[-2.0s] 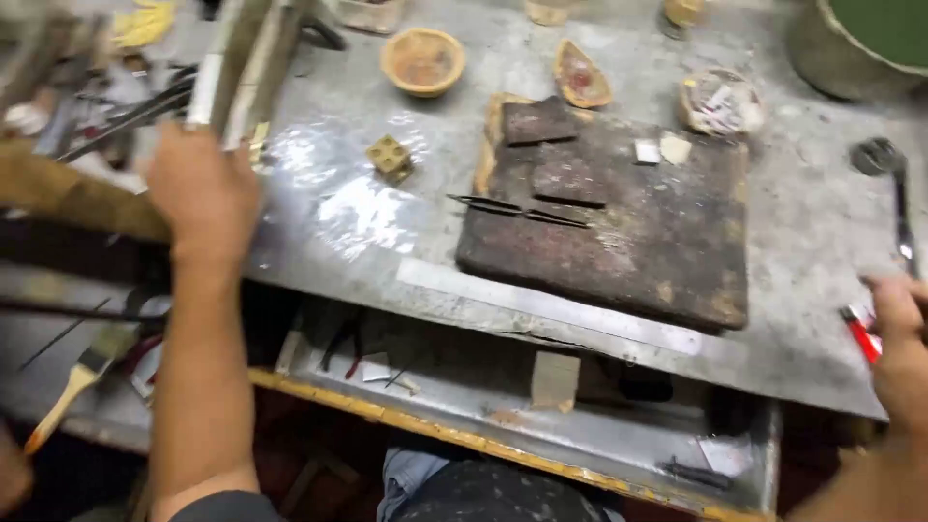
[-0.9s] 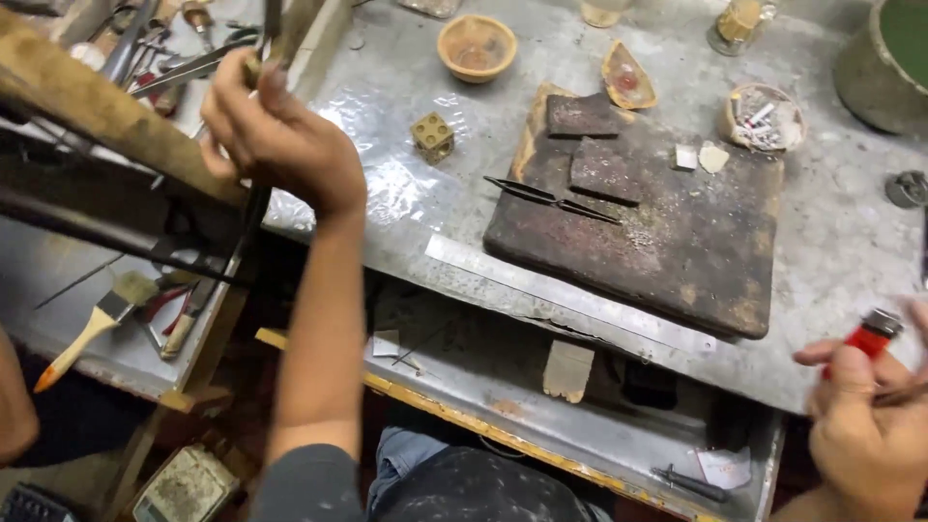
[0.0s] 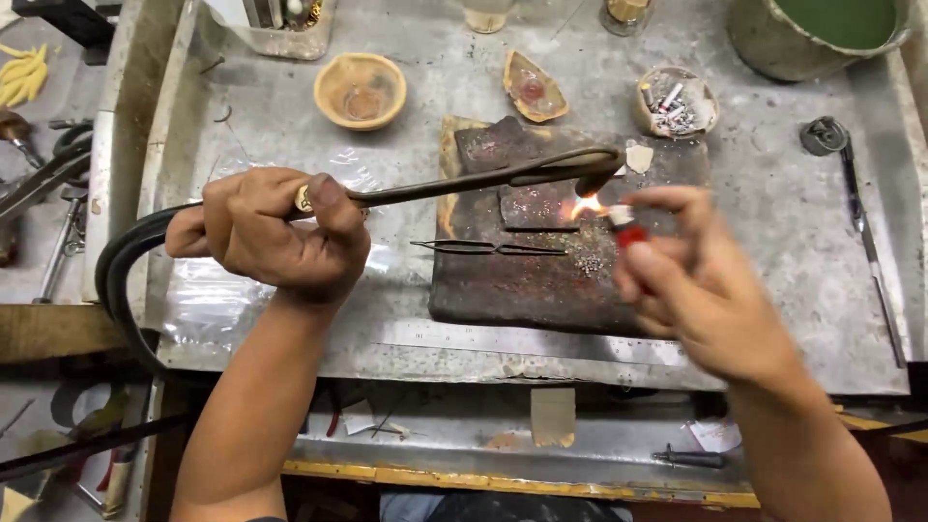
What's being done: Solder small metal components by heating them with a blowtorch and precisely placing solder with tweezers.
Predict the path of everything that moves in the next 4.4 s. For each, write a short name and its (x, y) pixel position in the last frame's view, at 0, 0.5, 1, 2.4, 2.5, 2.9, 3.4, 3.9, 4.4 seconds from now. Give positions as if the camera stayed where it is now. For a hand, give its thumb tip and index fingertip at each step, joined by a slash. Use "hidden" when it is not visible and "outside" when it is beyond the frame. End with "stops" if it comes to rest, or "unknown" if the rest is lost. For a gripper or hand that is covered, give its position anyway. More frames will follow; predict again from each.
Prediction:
brass blowtorch with black hose: (413, 191) (428, 169) (447, 179) (457, 181) (459, 180) (464, 183) (463, 182) (451, 179) (452, 193)
red lighter: (629, 236) (780, 240) stops
long silver tweezers: (811, 244) (861, 189) (696, 186) (687, 151) (691, 151) (686, 151) (716, 154) (701, 169) (694, 172)
left hand: (307, 182)/(306, 200) (323, 160)/(319, 184) (345, 154)/(346, 190) (366, 160)/(352, 178) (371, 163)/(355, 177) (375, 165)/(362, 174) (363, 166)/(358, 176) (342, 160)/(326, 171) (346, 164)/(339, 207)
right hand: (636, 254)/(629, 208) (919, 149)/(842, 182) (681, 208)/(675, 187) (656, 169)/(664, 158) (657, 169)/(665, 157) (659, 167)/(666, 156) (669, 175)/(678, 163) (664, 186)/(678, 169) (666, 184)/(683, 169)

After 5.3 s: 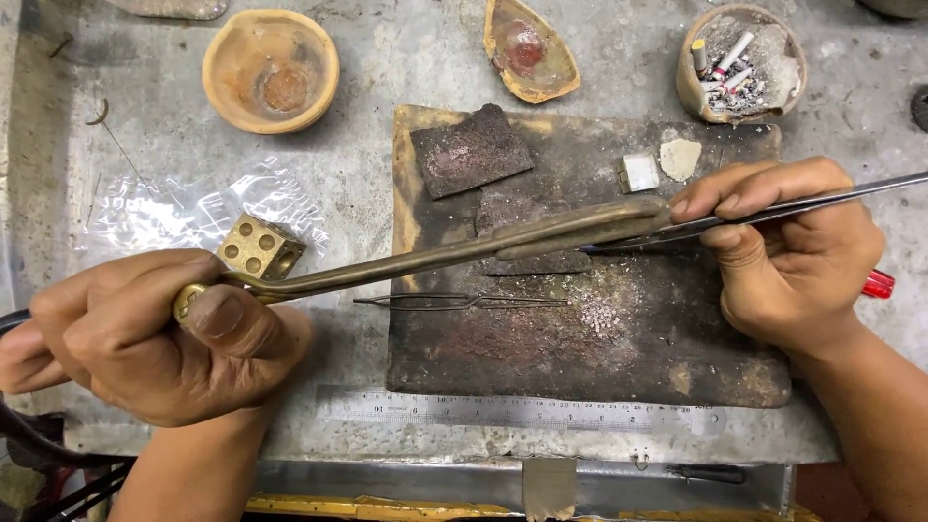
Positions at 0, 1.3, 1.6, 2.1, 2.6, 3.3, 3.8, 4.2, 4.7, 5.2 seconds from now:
brass blowtorch with black hose: (406, 264) (389, 263) (392, 271) (390, 271) (392, 272) (405, 293) (405, 292) (411, 302) (399, 307) (417, 330)
long silver tweezers: (764, 213) (762, 177) (755, 183) (747, 187) (743, 190) (724, 191) (725, 191) (722, 194) (746, 213) (748, 245)
left hand: (210, 291)/(211, 255) (199, 294)/(170, 265) (201, 297)/(167, 275) (182, 293)/(168, 283) (189, 296)/(178, 276) (226, 310)/(205, 284) (229, 315)/(201, 280) (226, 323)/(193, 281) (184, 319)/(188, 298) (231, 356)/(213, 304)
right hand: (717, 225)/(739, 203) (689, 211)/(714, 180) (686, 216)/(709, 184) (683, 218)/(707, 186) (684, 215)/(712, 186) (690, 205)/(717, 182) (689, 206)/(717, 183) (690, 204)/(718, 181) (715, 234)/(736, 203) (704, 264)/(725, 237)

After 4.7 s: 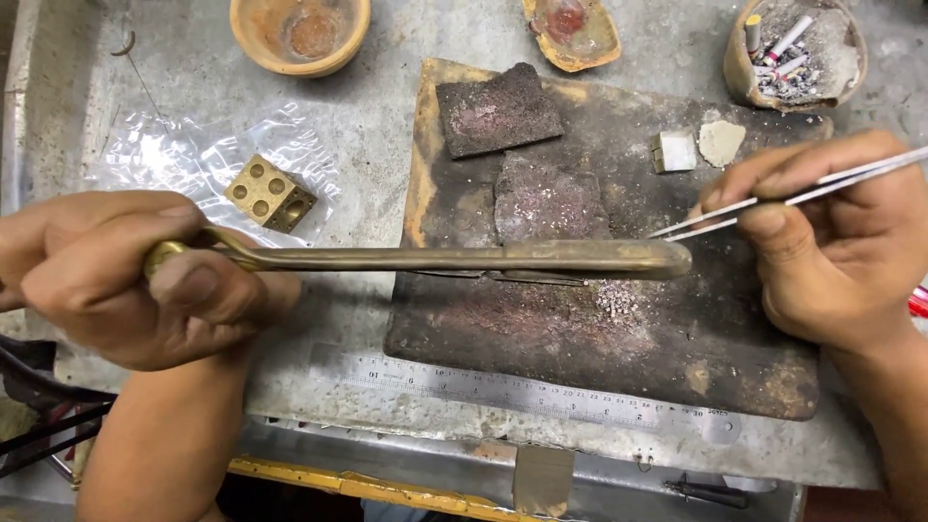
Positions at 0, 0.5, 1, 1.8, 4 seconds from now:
brass blowtorch with black hose: (406, 260) (422, 286) stops
long silver tweezers: (795, 194) (794, 228) (794, 224) (787, 222) (765, 241)
left hand: (178, 235)/(186, 218) (222, 281)/(211, 228) (235, 276)/(221, 221) (244, 274)/(221, 223) (221, 269)/(208, 230)
right hand: (756, 215)/(783, 184) (741, 246)/(768, 219) (746, 242)/(771, 214) (745, 233)/(779, 206) (735, 254)/(759, 230)

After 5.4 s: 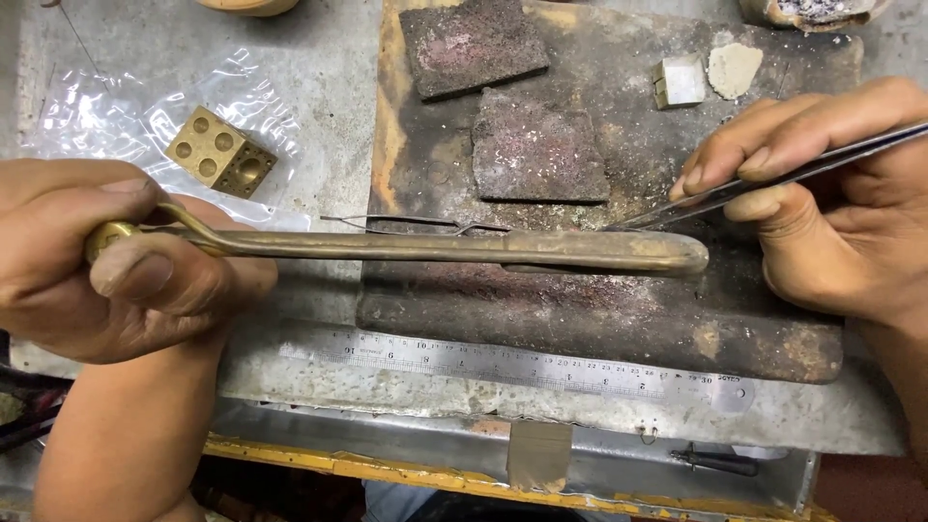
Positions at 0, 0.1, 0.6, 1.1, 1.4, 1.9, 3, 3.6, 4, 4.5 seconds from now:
brass blowtorch with black hose: (394, 248) (395, 247) (396, 246) (369, 207) (393, 248) (392, 244) (390, 235) stops
left hand: (141, 230)/(137, 193) (153, 225)/(137, 193) (128, 241)/(130, 191) (63, 192)/(105, 186) (109, 249)/(115, 189) (117, 238)/(123, 188) (128, 218)/(130, 183) (110, 227)/(128, 182) (115, 229)/(126, 180) (121, 227)/(131, 181)

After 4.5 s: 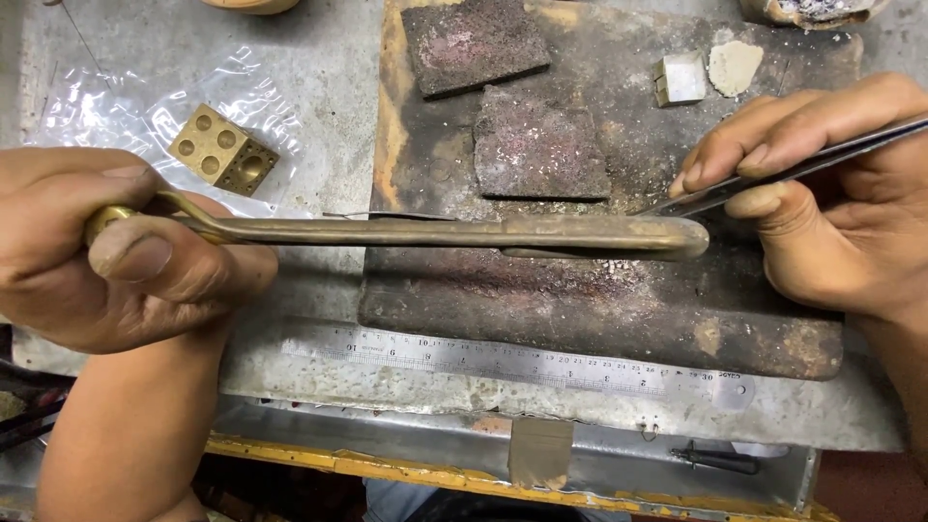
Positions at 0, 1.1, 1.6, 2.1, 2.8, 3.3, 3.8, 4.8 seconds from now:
brass blowtorch with black hose: (392, 232) (392, 236) (391, 234) (392, 230) (396, 232) (369, 178) (407, 234) (401, 255)
long silver tweezers: (780, 171) (779, 172) (777, 169) (778, 167) (780, 167) (805, 120) (773, 134) (761, 137)
left hand: (125, 223)/(134, 178) (134, 214)/(145, 186) (134, 212)/(147, 183) (131, 213)/(141, 181) (159, 199)/(137, 181) (52, 158)/(122, 156) (202, 208)/(144, 166) (189, 217)/(159, 175)
right hand: (753, 194)/(776, 154) (748, 192)/(773, 156) (747, 190)/(775, 154) (748, 191)/(775, 152) (758, 191)/(785, 148) outside/(899, 67) (753, 142)/(780, 105) (728, 156)/(751, 118)

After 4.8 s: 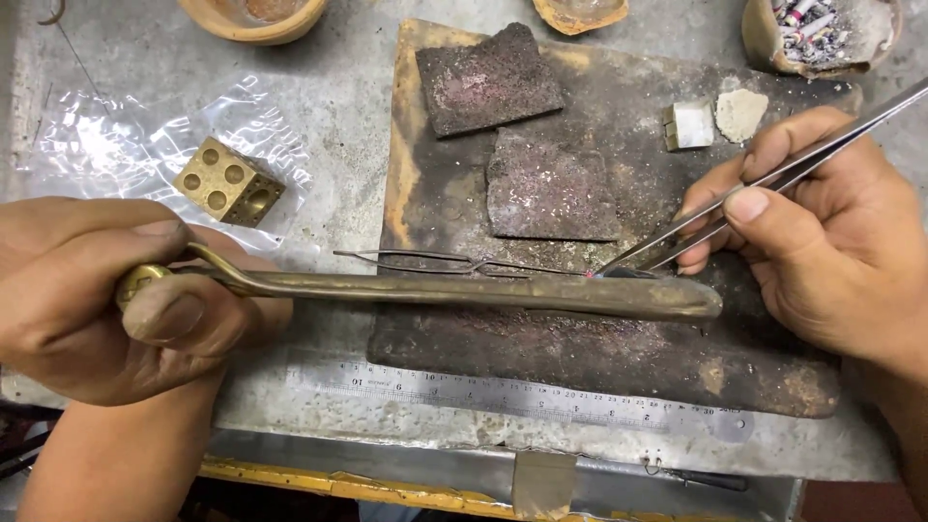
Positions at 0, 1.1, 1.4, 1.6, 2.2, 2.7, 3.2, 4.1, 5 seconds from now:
brass blowtorch with black hose: (413, 290) (407, 286) (406, 278) (407, 273) (352, 213) outside outside stops
long silver tweezers: (771, 186) (771, 185) (773, 182) (776, 183) (784, 174) (821, 161) (791, 188) (875, 153) (876, 145)
left hand: (205, 264)/(173, 219) (137, 257)/(127, 228) (164, 252)/(137, 218) (175, 249)/(137, 211) (106, 339)/(81, 265) outside (146, 55)/(135, 87) (427, 287)/(403, 283) (415, 279)/(398, 275)
right hand: (739, 202)/(762, 166) (737, 200)/(760, 167) (739, 201)/(759, 168) (740, 200)/(761, 168) (759, 182)/(779, 155) (778, 171)/(794, 157) (772, 196)/(781, 175) (839, 150)/(867, 134) (851, 146)/(871, 134)

